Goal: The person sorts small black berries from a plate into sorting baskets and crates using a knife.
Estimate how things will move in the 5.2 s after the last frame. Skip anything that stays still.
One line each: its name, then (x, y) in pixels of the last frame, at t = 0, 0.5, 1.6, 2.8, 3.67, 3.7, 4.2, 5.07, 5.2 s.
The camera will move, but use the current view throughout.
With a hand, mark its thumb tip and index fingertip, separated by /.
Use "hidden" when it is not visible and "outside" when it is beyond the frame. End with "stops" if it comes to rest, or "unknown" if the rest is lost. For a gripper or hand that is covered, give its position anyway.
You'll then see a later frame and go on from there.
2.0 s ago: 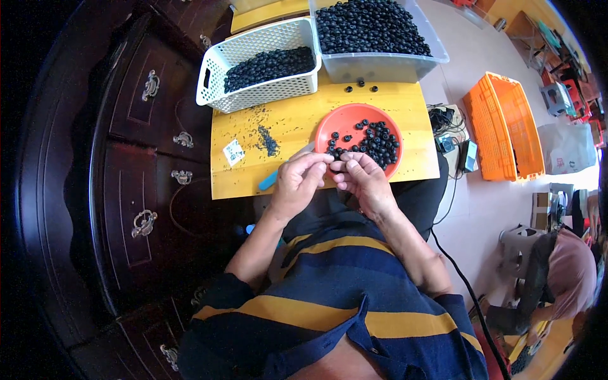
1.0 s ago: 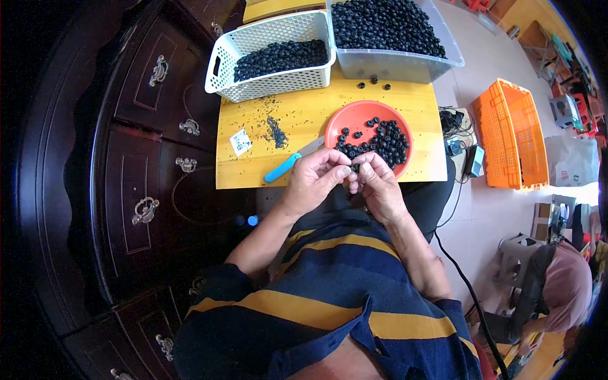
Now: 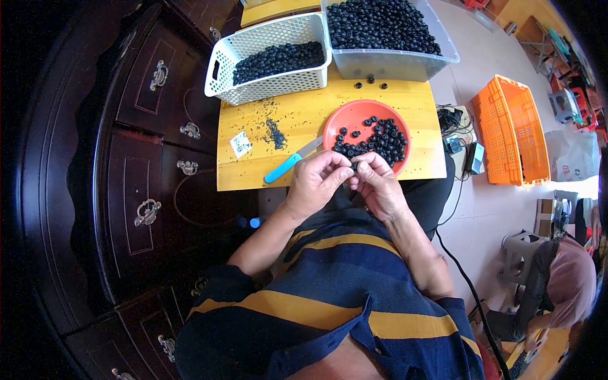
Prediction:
small black berry: (355, 166) (356, 177) (355, 166) (352, 175) (360, 187) (359, 187) (358, 185) stops
left hand: (348, 170)/(348, 166) (353, 183)/(347, 176) (354, 173)/(351, 165) (350, 176)/(341, 183) (361, 203)/(365, 178) (361, 202)/(365, 177) (360, 196)/(362, 174) (360, 195)/(366, 170) (356, 192)/(362, 171)
right hand: (363, 163)/(357, 162) (365, 171)/(360, 170) (365, 164)/(358, 162) (357, 174)/(355, 171) (372, 179)/(347, 184) (372, 178)/(347, 183) (371, 175)/(349, 178) stops

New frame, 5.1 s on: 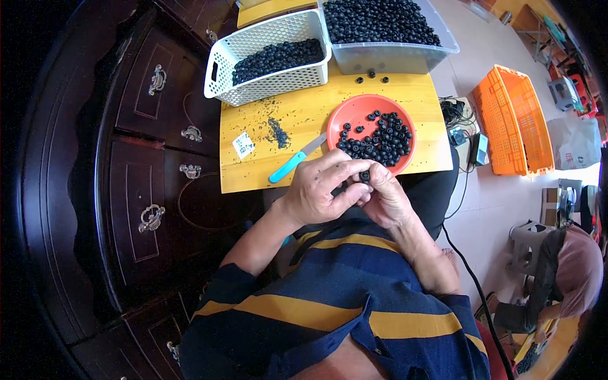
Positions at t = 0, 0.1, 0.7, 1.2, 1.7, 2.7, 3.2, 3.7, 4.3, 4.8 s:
small black berry: (365, 176) (363, 175) (366, 171) (366, 170) (366, 171) (362, 164) (363, 162) (357, 171) (359, 173) (364, 168)
left hand: (368, 190)/(373, 164) (364, 187)/(369, 165) (362, 182)/(370, 161) (363, 177)/(373, 157) (363, 177)/(361, 165) (361, 179)/(358, 156) (356, 170)/(357, 156) (358, 178)/(366, 158) (354, 179)/(363, 164) (361, 174)/(365, 163)
right hand: (381, 165)/(355, 170) (379, 165)/(354, 172) (379, 163)/(359, 171) (379, 162)/(363, 167) (375, 166)/(369, 172) (374, 162)/(371, 167) (374, 161)/(372, 170) (369, 169)/(365, 173) (363, 175)/(359, 173) (368, 173)/(364, 171)

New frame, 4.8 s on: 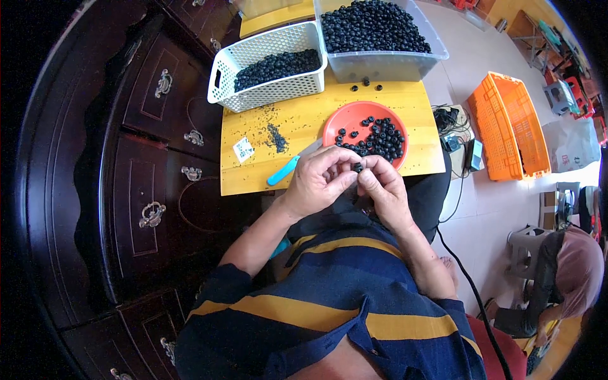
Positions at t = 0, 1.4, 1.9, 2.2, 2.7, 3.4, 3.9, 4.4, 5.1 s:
small black berry: (357, 168) (356, 167) (355, 168) (354, 167) (350, 168) (342, 172) (325, 159) (278, 68) hidden
left hand: (354, 174)/(358, 162) (356, 175)/(357, 157) (355, 175)/(354, 166) (354, 173)/(353, 164) (350, 173)/(350, 164) (343, 174)/(342, 166) (325, 163)/(321, 151) (287, 76)/(276, 69) (307, 155)/(300, 152)
right hand: (361, 172)/(357, 171) (368, 167)/(364, 171) (366, 165)/(364, 172) (366, 163)/(362, 170) (358, 167)/(355, 170) (348, 169)/(343, 172) (362, 161)/(354, 162) (348, 166)/(346, 145) (341, 158)/(339, 140)

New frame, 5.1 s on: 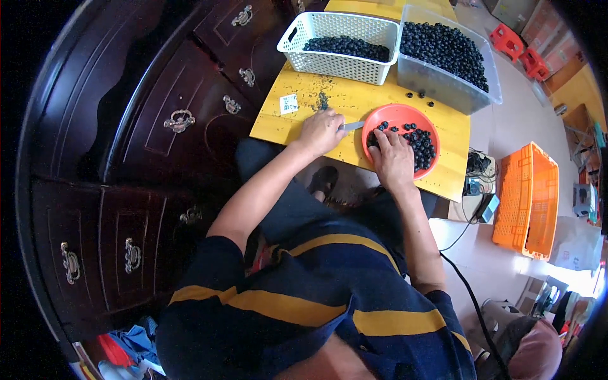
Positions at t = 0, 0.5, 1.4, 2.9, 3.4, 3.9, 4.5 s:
knife with turquoise handle: (339, 128) (335, 129) (361, 141) (343, 155) (348, 167) stops
handful of small black berries: hidden hidden hidden hidden (406, 155) (413, 163) (413, 170)
left hand: (344, 134)/(339, 128) (341, 129)/(335, 128) (369, 147)/(365, 137) (360, 144)/(363, 148) (357, 146)/(372, 157) (359, 158)/(371, 167) (366, 161)/(378, 169)
right hand: (374, 148)/(379, 132) (373, 149)/(382, 136) (376, 152)/(381, 139) (374, 141)/(381, 141) (407, 124)/(400, 127) (416, 136)/(406, 130) (412, 143)/(399, 136)

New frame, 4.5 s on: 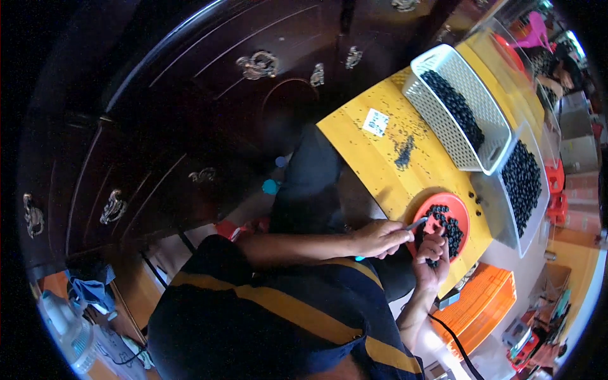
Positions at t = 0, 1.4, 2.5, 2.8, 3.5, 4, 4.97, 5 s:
knife with turquoise handle: (394, 236) (386, 225) (426, 233) (422, 228) (419, 249) (424, 237) (441, 243) (439, 242)
small black berry: hidden hidden (436, 243) (436, 240) (429, 261) (434, 251) (447, 252) (447, 252)
left hand: (409, 234)/(410, 243) (402, 228)/(395, 236) (438, 246)/(442, 243) (436, 241)/(438, 235) (423, 266)/(435, 257) (424, 249)/(433, 241) (443, 245)/(444, 244) (442, 245)/(442, 245)
right hand: (447, 239)/(443, 228) (451, 233)/(445, 222) (448, 249)/(438, 244) (444, 250)/(438, 244) (440, 265)/(429, 247) (445, 260)/(435, 258) (453, 258)/(443, 262) (454, 259)/(443, 262)

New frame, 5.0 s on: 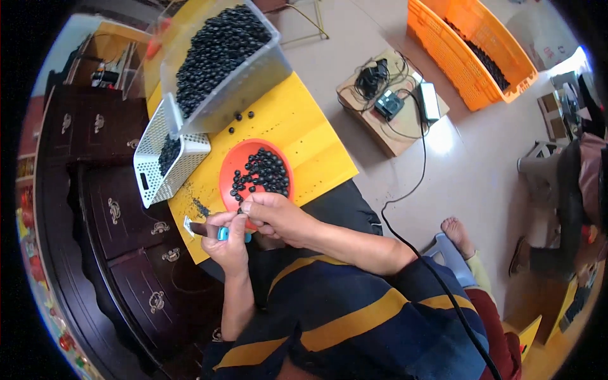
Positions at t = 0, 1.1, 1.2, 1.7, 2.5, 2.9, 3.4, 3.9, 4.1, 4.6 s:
knife with turquoise handle: (219, 233) (224, 247) (224, 248) (224, 245) (167, 197) (223, 227) (232, 228) (226, 236) (228, 236) (219, 243)
small black berry: (240, 210) (241, 235) (240, 235) hidden hidden hidden hidden hidden hidden hidden
small black berry: hidden hidden hidden hidden hidden (250, 206) (252, 216) (233, 218) (235, 219) (237, 226)
left hand: (237, 214)/(232, 219) (244, 245)/(229, 242) (244, 246)/(229, 242) (241, 241)/(228, 238) (174, 185)/(169, 182) (238, 223)/(228, 204) (244, 223)/(235, 210) (238, 227)/(226, 217) (240, 227)/(226, 217) (229, 237)/(224, 227)
right hand: (244, 205)/(250, 217) (237, 229)/(243, 230) (237, 229)/(244, 231) (236, 223)/(241, 227) (246, 199)/(239, 209) (251, 182)/(233, 193) (250, 194)/(236, 199) (238, 208)/(241, 217) (240, 210)/(243, 214) (234, 217)/(236, 227)

